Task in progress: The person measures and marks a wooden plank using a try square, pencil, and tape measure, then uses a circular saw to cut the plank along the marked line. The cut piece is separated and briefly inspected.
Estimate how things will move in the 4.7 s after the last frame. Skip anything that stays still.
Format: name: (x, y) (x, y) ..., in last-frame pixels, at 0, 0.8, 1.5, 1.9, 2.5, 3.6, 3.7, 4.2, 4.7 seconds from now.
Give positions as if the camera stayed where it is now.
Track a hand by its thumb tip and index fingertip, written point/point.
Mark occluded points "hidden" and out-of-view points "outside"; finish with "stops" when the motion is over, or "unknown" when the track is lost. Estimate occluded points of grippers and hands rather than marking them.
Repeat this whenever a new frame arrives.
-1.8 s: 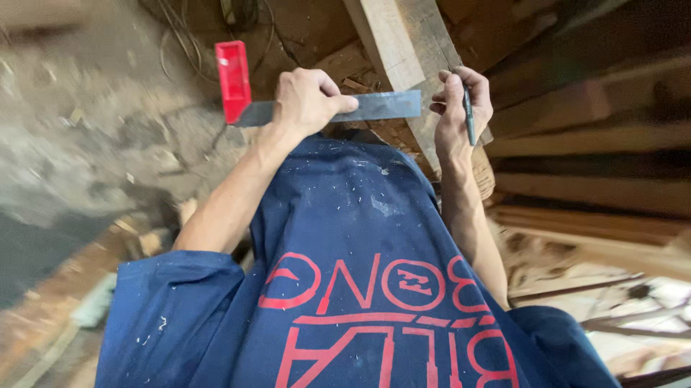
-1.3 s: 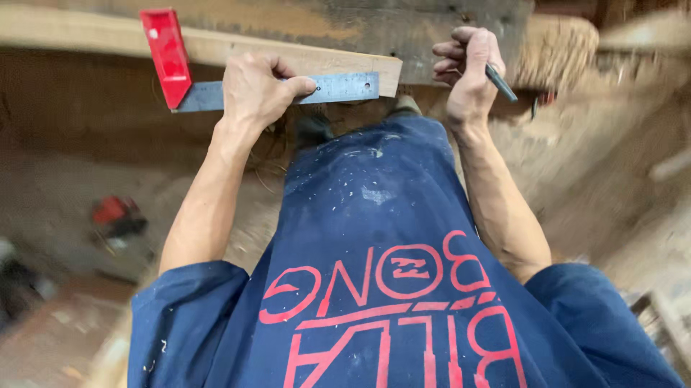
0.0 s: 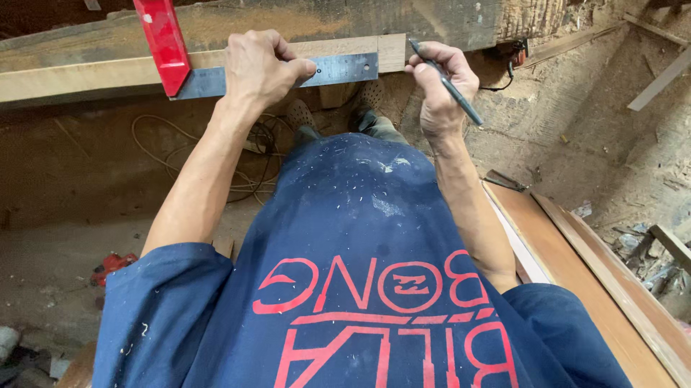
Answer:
try square with red handle: (219, 82) (222, 78) (219, 75) (221, 76) (227, 71) (233, 66) (235, 67) (344, 93) (405, 74)
dark pencil: (447, 83) (397, 58) (401, 54) (506, 43) (468, 46) (412, 55) (427, 54) (406, 151) (443, 163)
left hand: (310, 65)/(291, 62) (315, 63)/(294, 59) (313, 59)/(294, 55) (309, 56)/(291, 57) (316, 55)/(300, 54) (326, 62)/(307, 58) (328, 66)/(309, 62) (371, 29)/(362, 13) (384, 50)/(373, 45)
right hand: (424, 65)/(423, 50) (360, 56)/(361, 55) (361, 54)/(362, 56) (480, 21)/(480, 22) (432, 26)/(431, 26) (372, 55)/(377, 53) (386, 44)/(387, 44) (380, 132)/(381, 129) (435, 143)/(440, 140)

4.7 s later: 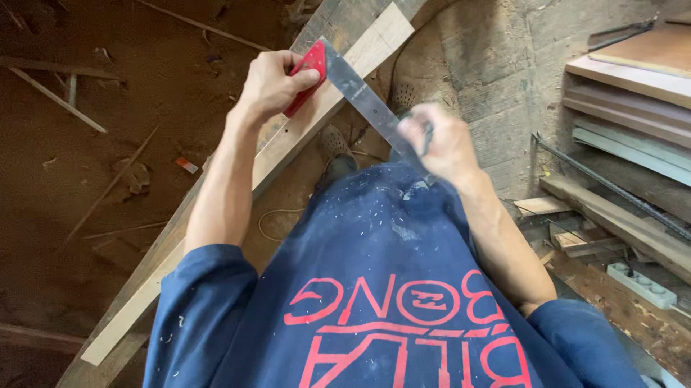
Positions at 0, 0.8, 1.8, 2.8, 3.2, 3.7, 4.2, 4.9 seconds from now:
try square with red handle: (345, 79) (350, 83) (354, 77) (216, 150) (215, 143) (229, 140) stops
dark pencil: (428, 138) (409, 101) (416, 100) (291, 149) (339, 80) (355, 82) (319, 79) (305, 58)
left hand: (311, 77)/(304, 76) (322, 78)/(311, 75) (327, 72)/(316, 68) (204, 155)/(178, 132) (202, 142)/(162, 137) stops
right hand: (405, 126)/(413, 116) (393, 94)/(396, 86) (399, 87)/(396, 87) (274, 124)/(286, 130) (306, 80)/(333, 88) (346, 59)/(344, 81) (291, 79)/(294, 72) (278, 82)/(278, 73)

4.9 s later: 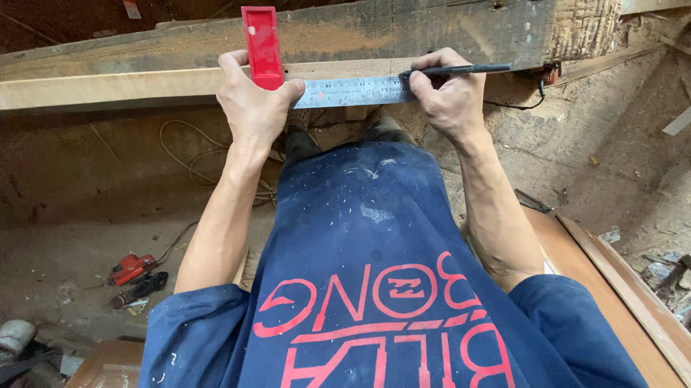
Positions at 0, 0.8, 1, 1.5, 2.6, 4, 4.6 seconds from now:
try square with red handle: (318, 93) (324, 103) (346, 97) (405, 76) (403, 73) (330, 65) outside
dark pencil: (456, 69) (437, 122) (406, 154) (437, 147) (456, 113) (408, 104) (470, 30)
left hand: (299, 82)/(250, 55) (307, 76)/(276, 55) (343, 54)/(325, 54) (389, 46)/(372, 49) (390, 58)/(376, 52) (309, 49)/(301, 43) (338, 97)/(320, 28)
right hand: (415, 73)/(417, 65) (405, 114)/(412, 103) (388, 127)/(398, 121) (422, 124)/(422, 123) (447, 94)/(458, 79) (392, 97)/(388, 118) (456, 24)/(462, 46)

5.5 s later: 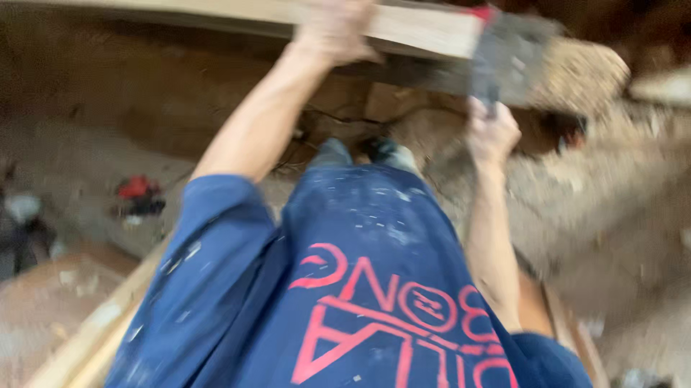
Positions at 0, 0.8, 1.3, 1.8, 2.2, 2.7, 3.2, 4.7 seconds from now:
try square with red handle: (487, 63) (536, 168) stops
dark pencil: (491, 106) (469, 128) (354, 154) (386, 167) (371, 173) (352, 182) (329, 192) (497, 160)
yellow tape measure: hidden hidden hidden (335, 121) (335, 121) (348, 130) (211, 160) (383, 131)
long pale wooden plank: (248, 11) (290, 57) stops
left hand: (382, 59)/(371, 4) (325, 186)/(316, 175) (315, 244)/(313, 242) (348, 191)/(348, 190) (381, 158)/(380, 158) (365, 192)/(364, 195) (326, 187)/(331, 188) (394, 115)/(381, 108)
right hand: (478, 97)/(487, 108) (460, 142)/(467, 146) (355, 170)/(364, 162) (382, 173)/(390, 171) (403, 139)/(410, 132) (412, 139)/(421, 131) (322, 198)/(329, 192) (478, 150)/(464, 159)

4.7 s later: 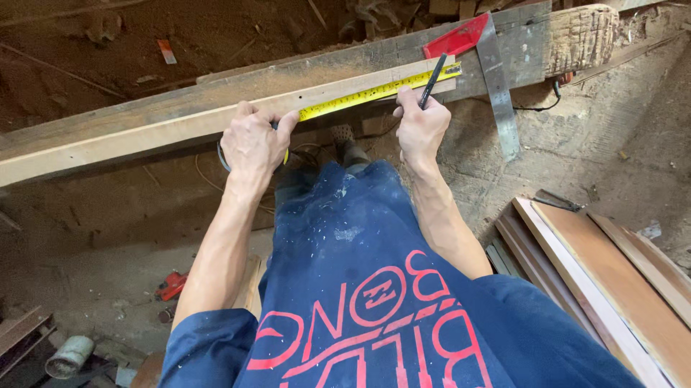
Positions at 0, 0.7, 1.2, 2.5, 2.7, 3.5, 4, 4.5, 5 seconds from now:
dark pencil: (432, 81) (434, 86) (442, 82) (439, 61) (442, 62) (453, 61) (456, 67) (468, 68) (484, 72)
yellow tape measure: (279, 145) (275, 156) (278, 152) (241, 170) (156, 194) (137, 191) (145, 190) (140, 198) (102, 218)
left hand: (296, 116)/(281, 119) (294, 120)/(276, 120) (294, 115)/(277, 121) (272, 113)/(253, 120) (193, 133)/(175, 139) (159, 136)/(141, 140) (168, 139)/(151, 143) (191, 137)/(174, 146) (204, 136)/(186, 141)
right hand: (405, 86)/(399, 105) (406, 88)/(401, 102) (413, 80)/(406, 94) (410, 64)/(405, 79) (415, 61)/(412, 75) (424, 60)/(419, 75) (426, 65)/(422, 80) (437, 73)/(434, 87) (454, 77)/(454, 90)

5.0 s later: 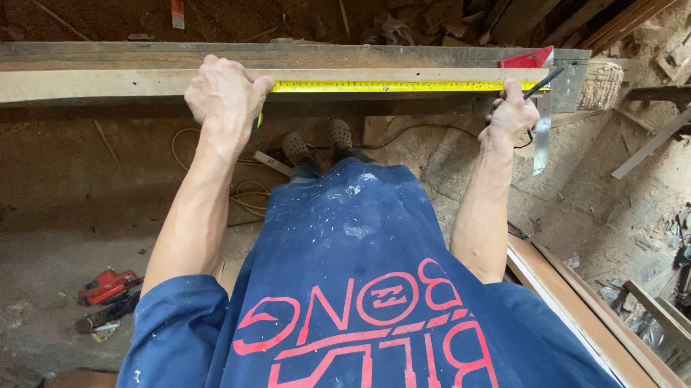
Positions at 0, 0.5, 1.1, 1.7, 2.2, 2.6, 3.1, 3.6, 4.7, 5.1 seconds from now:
dark pencil: (542, 83) (301, 65) (308, 63) (357, 71) (409, 57) (193, 88) (192, 78) (198, 80) (219, 70) (230, 83)
yellow tape measure: (253, 116) (272, 104) (268, 112) (122, 147) (136, 155) (172, 145) (147, 140) (129, 153) (116, 146) (122, 145)
left hand: (269, 83)/(246, 85) (293, 89)/(268, 84) (297, 94)/(267, 91) (142, 112)/(122, 115) (136, 126)/(113, 129) (177, 119)/(145, 117) (150, 115)/(116, 121) (131, 119)/(106, 122) (117, 118)/(92, 121) (122, 115)/(95, 121)
right hand: (513, 83)/(508, 95) (303, 91)/(317, 93) (311, 90)/(318, 92) (361, 95)/(366, 100) (404, 82)/(400, 88) (202, 112)/(214, 112) (195, 107)/(206, 105) (199, 107)/(209, 105) (210, 62)/(199, 83) (200, 101)/(204, 92)

